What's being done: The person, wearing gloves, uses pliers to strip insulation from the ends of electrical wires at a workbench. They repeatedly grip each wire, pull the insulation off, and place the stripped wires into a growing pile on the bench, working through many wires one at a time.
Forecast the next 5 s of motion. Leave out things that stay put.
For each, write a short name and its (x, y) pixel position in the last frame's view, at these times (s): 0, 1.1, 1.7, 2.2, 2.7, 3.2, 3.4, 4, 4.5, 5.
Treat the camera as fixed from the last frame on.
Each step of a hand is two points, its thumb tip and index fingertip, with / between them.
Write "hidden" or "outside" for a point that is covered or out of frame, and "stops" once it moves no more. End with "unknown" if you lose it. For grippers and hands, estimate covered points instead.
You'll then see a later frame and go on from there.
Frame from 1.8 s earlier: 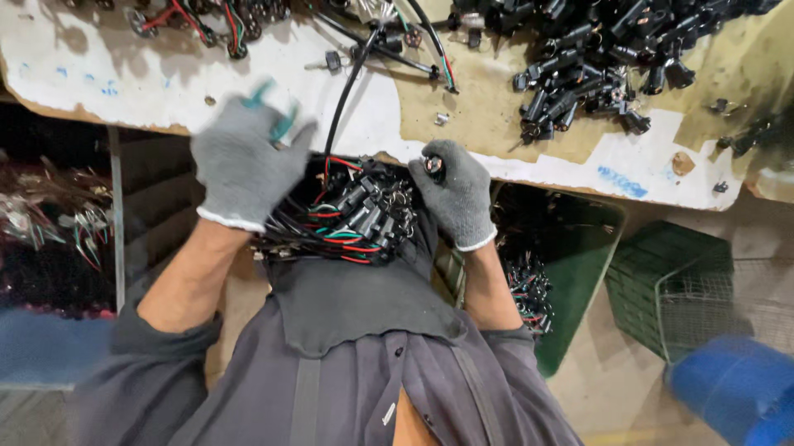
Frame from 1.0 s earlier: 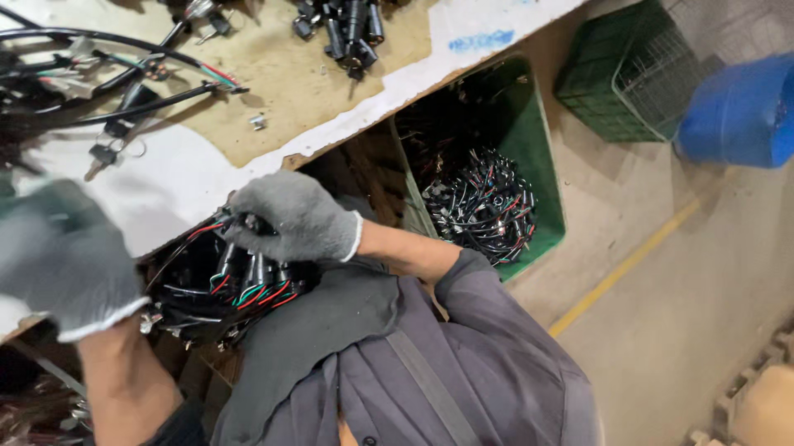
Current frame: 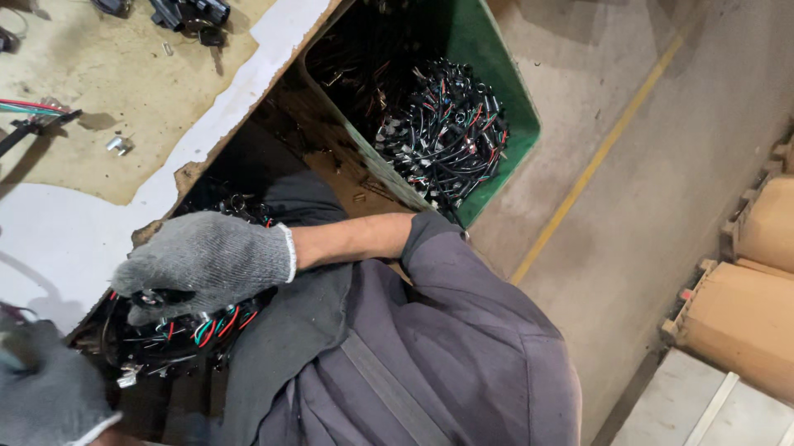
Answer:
teal-handled pliers: (12, 341) (29, 397) outside (101, 292) (79, 308) outside outside (6, 54) (13, 264) outside
black ignition switch barrel: (151, 299) (189, 293) (186, 283) (181, 286) (196, 260) (175, 262) (178, 266) (189, 280) hidden hidden
black cable with red and green wires: hidden (11, 256) (59, 222) (23, 255) (40, 242) (41, 218) (8, 291) hidden hidden hidden
black ignition switch barrel: hidden hidden hidden hidden hidden hidden hidden hidden outside (82, 129)
left hand: (63, 349)/(46, 332) (95, 369)/(58, 375) (3, 437)/outside (180, 317)/(137, 316) (141, 308)/(127, 300) outside (176, 399)/(143, 390) (71, 75)/(36, 94) (41, 260)/(23, 258) outside
right hand: (141, 324)/(128, 289) (201, 343)/(151, 302) (204, 337)/(165, 279) (188, 330)/(162, 291) (222, 314)/(189, 249) (161, 311)/(168, 264) (204, 314)/(190, 285) (194, 295)/(161, 272) outside (30, 112)/(43, 109)

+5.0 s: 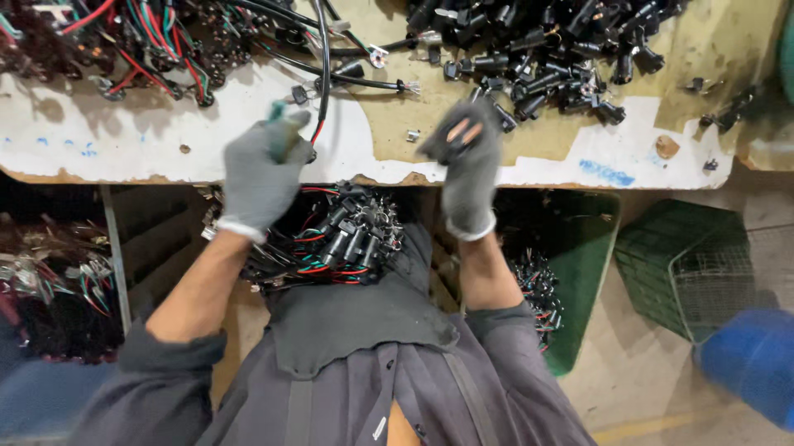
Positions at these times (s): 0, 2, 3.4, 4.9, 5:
teal-handled pliers: (280, 128) hidden outside hidden outside
black ignition switch barrel: (449, 140) hidden hidden (459, 7) outside
black cable with white connector: (341, 81) (321, 33) outside (374, 24) outside
right hand: (446, 117)/(447, 119) (341, 75)/(351, 61) outside outside outside

